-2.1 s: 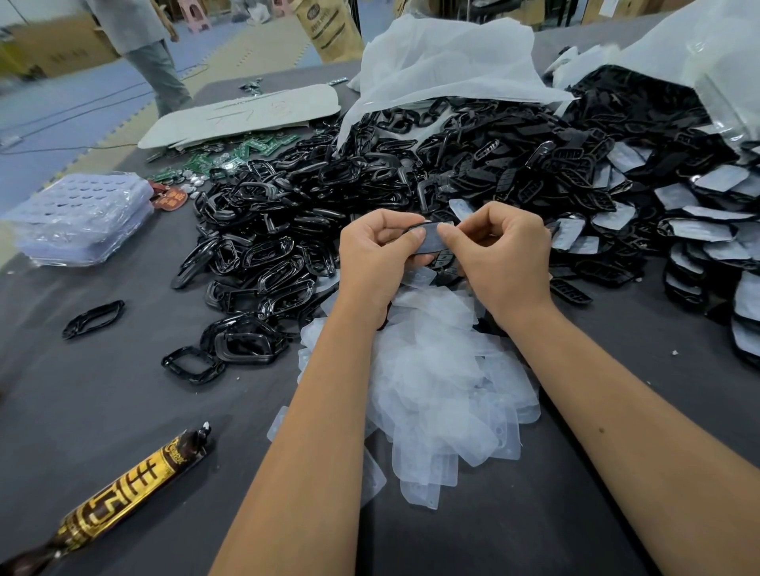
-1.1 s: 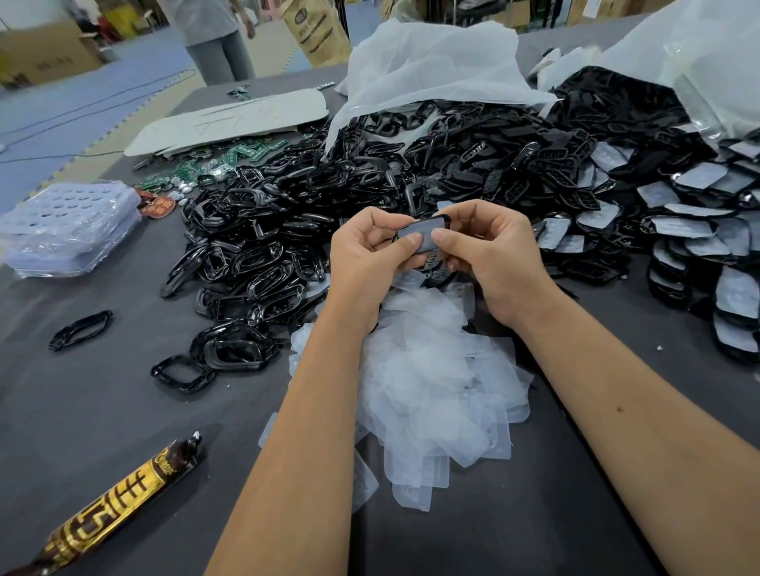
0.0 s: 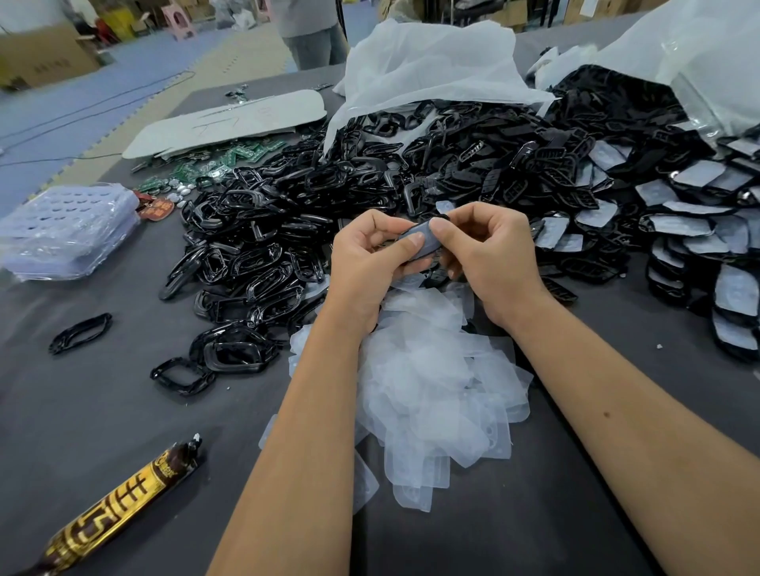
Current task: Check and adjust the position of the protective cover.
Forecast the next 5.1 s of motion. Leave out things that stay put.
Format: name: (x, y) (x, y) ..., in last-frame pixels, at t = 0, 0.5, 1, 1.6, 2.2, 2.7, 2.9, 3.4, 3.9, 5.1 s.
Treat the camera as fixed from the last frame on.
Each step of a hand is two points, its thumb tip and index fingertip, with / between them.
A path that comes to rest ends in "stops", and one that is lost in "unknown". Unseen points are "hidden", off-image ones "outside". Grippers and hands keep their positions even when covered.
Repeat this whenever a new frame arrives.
black key fob shell: (422, 236) (418, 237) (424, 241) (424, 239) (413, 231) (404, 238) (406, 233) (399, 234) (408, 212) (415, 224)
translucent silicone cover: (422, 239) (417, 239) (425, 242) (424, 241) (421, 231) (417, 232) (417, 235) (400, 230) hidden hidden
left hand: (420, 242)/(410, 237) (419, 239)/(407, 239) (412, 237)/(410, 235) (416, 244)/(412, 233) (407, 239)/(397, 220) (405, 230)/(390, 228) (405, 232)/(395, 218) (387, 232)/(386, 227) (394, 219)/(396, 214) (401, 219)/(413, 228)
right hand: (435, 223)/(437, 233) (426, 230)/(426, 235) (444, 231)/(429, 235) (431, 233)/(422, 238) (439, 229)/(440, 227) (432, 235)/(440, 238) (433, 237)/(437, 236) (410, 240)/(403, 217) (422, 226)/(413, 227) (427, 246)/(427, 209)

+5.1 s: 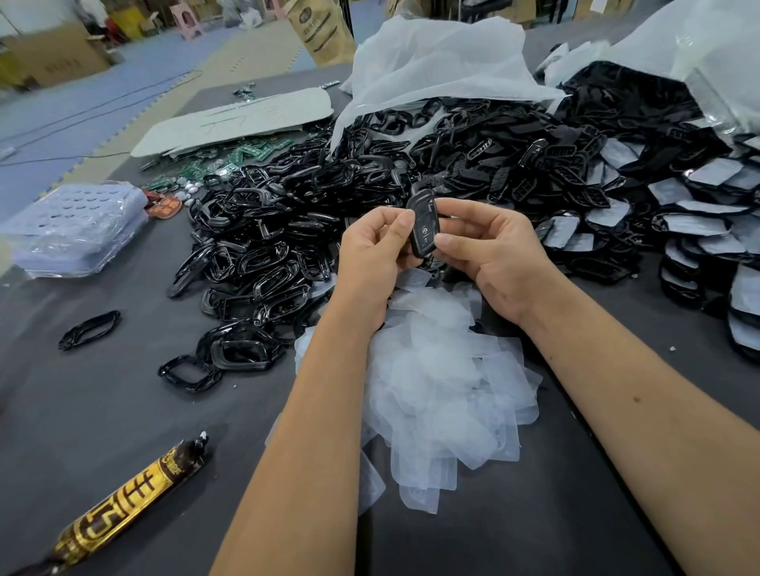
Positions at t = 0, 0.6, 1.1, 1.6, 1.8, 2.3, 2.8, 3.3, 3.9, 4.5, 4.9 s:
black key fob shell: (423, 223) (433, 232) (427, 234) (449, 222) (509, 204) (677, 223) hidden hidden hidden hidden hidden
glossy black oval frame: hidden hidden hidden hidden hidden hidden hidden hidden (391, 256) (389, 246) (386, 223)
black button panel: hidden hidden hidden hidden hidden hidden hidden (512, 187) (444, 232) (441, 232) (453, 217)
left hand: (408, 218)/(420, 227) (419, 219)/(427, 229) (414, 224)/(420, 234) (434, 214)/(437, 225) (493, 207)/(507, 193) (649, 242)/(672, 220) (482, 238)/(500, 231) (345, 255)/(342, 232) (394, 249)/(393, 247) (381, 230)/(385, 224) (360, 215)/(369, 210)
right hand: (434, 245)/(434, 208) (445, 240)/(438, 203) (438, 242)/(440, 204) (464, 235)/(465, 193) (528, 219)/(521, 186) (720, 226)/(672, 215) (529, 226)/(511, 208) (502, 187)/(509, 183) (448, 223)/(444, 233) (443, 229)/(447, 233) (456, 213)/(461, 222)

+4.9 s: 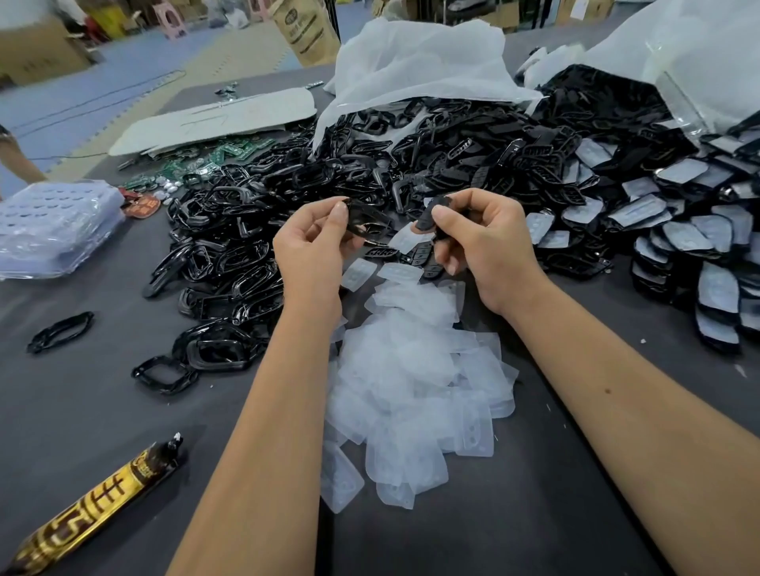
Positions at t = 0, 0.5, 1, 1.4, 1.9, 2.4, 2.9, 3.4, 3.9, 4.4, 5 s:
glossy black oval frame: (366, 221) (363, 224) (380, 228) (385, 231) (396, 233) (400, 232) (398, 230) (402, 234) (401, 235) (348, 224) (381, 235)
black button panel: (432, 214) (444, 210) (429, 226) (424, 224) (417, 222) (409, 223) (406, 226) (405, 233) (404, 235) (351, 223) (382, 235)
translucent silicone cover: hidden hidden hidden hidden hidden hidden hidden hidden hidden (398, 247) (408, 233)
left hand: (340, 213)/(349, 208) (340, 230)/(340, 219) (356, 237)/(372, 217) (367, 240)/(379, 224) (383, 252)/(397, 225) (377, 253)/(397, 226) (378, 251)/(396, 220) (394, 244)/(395, 225) (394, 244)/(394, 229) (344, 228)/(343, 218) (380, 237)/(387, 219)
right hand: (435, 210)/(440, 220) (445, 204)/(467, 215) (417, 220)/(443, 232) (398, 234)/(423, 233) (421, 223)/(419, 196) (427, 218)/(429, 220) (422, 217)/(428, 218) (416, 227)/(430, 215) (414, 231)/(422, 232) (389, 262)/(406, 262) (420, 222)/(415, 220)

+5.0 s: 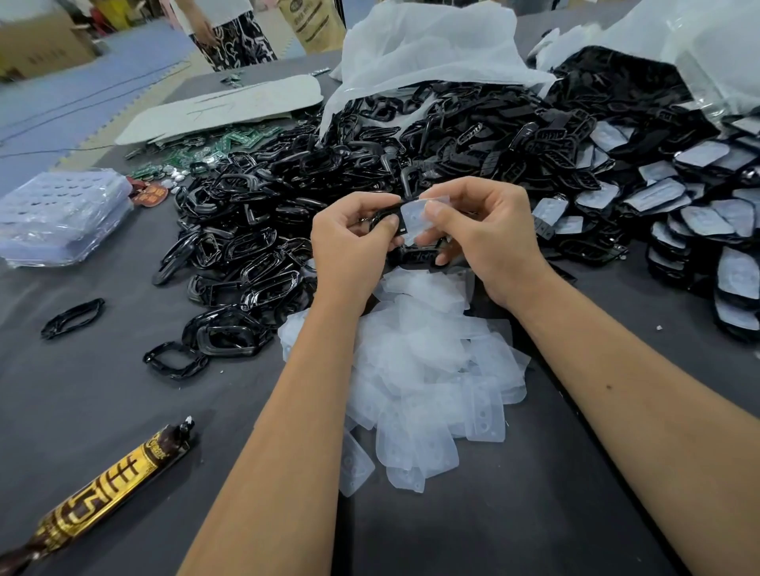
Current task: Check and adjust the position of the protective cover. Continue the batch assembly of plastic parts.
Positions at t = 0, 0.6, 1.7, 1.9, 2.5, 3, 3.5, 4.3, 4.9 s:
glossy black oval frame: (389, 221) (403, 221) (410, 223) (409, 223) (413, 219) (417, 220) (412, 223) (407, 195) (402, 204)
black button panel: (391, 221) hidden hidden hidden hidden hidden hidden (408, 195) (403, 204)
left hand: (389, 223)/(396, 205) (380, 231)/(411, 203) (404, 226)/(411, 208) (405, 223)/(410, 209) (401, 220)/(408, 207) (411, 225)/(413, 211) (406, 232)/(408, 215) (391, 208)/(403, 203) (390, 212)/(400, 214)
right hand: (429, 207)/(424, 205) (418, 212)/(431, 213) (424, 211)/(442, 213) (423, 210)/(442, 214) (416, 214)/(431, 212) (426, 214)/(431, 218) (435, 212)/(430, 219) (422, 208)/(417, 202) (418, 225)/(420, 203)

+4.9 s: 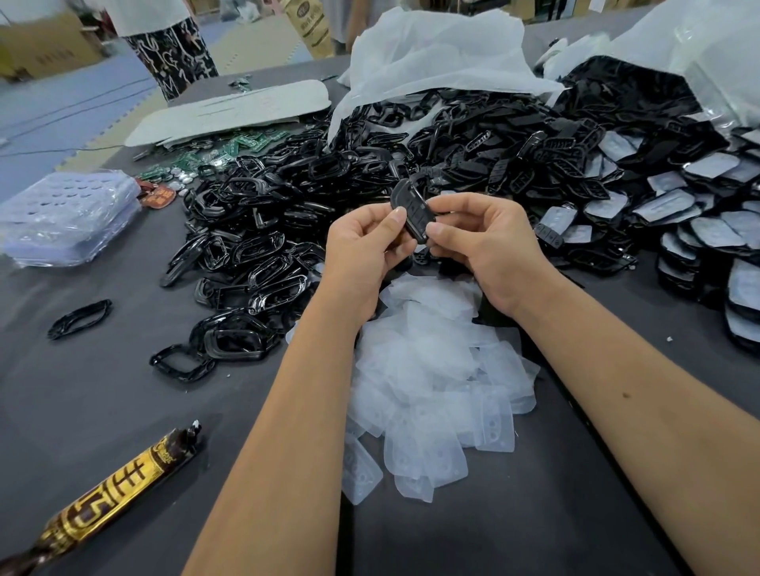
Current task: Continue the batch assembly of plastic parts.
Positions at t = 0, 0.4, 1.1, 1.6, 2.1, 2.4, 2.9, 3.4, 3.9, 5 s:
glossy black oval frame: (411, 210) (413, 210) (421, 217) (430, 214) (598, 184) (714, 197) hidden hidden hidden hidden
black button panel: (412, 210) (415, 210) (421, 217) (432, 213) hidden hidden hidden hidden hidden hidden
glossy black oval frame: hidden hidden hidden hidden hidden hidden hidden (393, 250) (369, 215) (409, 232)
black button panel: hidden hidden hidden hidden hidden hidden hidden (510, 181) (425, 226) (415, 228)
left hand: (399, 218)/(409, 220) (399, 217)/(409, 218) (406, 218)/(416, 218) (414, 220)/(424, 219) (543, 197)/(567, 139) (651, 218)/(677, 158) (496, 214)/(509, 197) (379, 242)/(397, 225) (374, 224)/(373, 219) (385, 229)/(407, 218)
right hand: (427, 232)/(429, 210) (428, 231)/(438, 206) (436, 224)/(435, 195) (446, 224)/(448, 185) (634, 189)/(602, 169) outside/(721, 171) (538, 283)/(551, 246) (520, 189)/(513, 190) (434, 228)/(434, 224) (431, 229)/(436, 225)

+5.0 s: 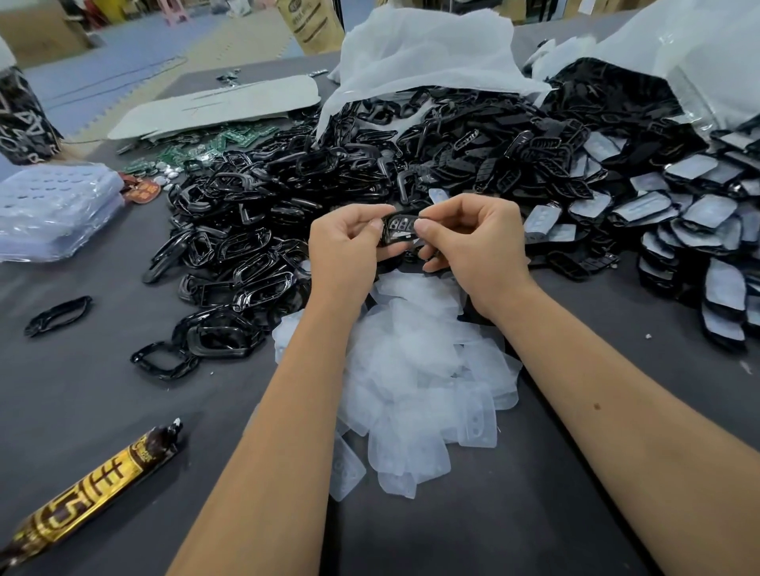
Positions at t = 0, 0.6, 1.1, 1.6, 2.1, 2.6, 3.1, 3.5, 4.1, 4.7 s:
glossy black oval frame: (397, 229) (400, 232) (399, 230) (402, 225) (404, 217) (380, 210) (344, 203) (340, 206) (340, 207) (351, 205)
black button panel: (403, 226) (404, 232) (404, 230) (405, 226) (408, 221) (382, 210) (347, 202) (342, 205) (342, 205) (354, 204)
translucent silicone cover: hidden hidden hidden hidden hidden (403, 287) (399, 290) (398, 291) (409, 280) (414, 270)
left hand: (372, 227)/(394, 216) (379, 226)/(401, 217) (371, 224)/(396, 218) (394, 236)/(393, 219) (396, 231)/(391, 216) (378, 226)/(368, 216) (346, 211)/(333, 205) (341, 213)/(329, 207) (342, 214)/(330, 208) (350, 215)/(339, 207)
right hand: (419, 226)/(423, 222) (426, 231)/(425, 228) (427, 224)/(425, 223) (417, 224)/(441, 211) (419, 224)/(427, 217) (410, 223)/(422, 224) (379, 267)/(395, 266) (375, 271)/(396, 274) (396, 231)/(404, 245) (415, 198)/(419, 254)

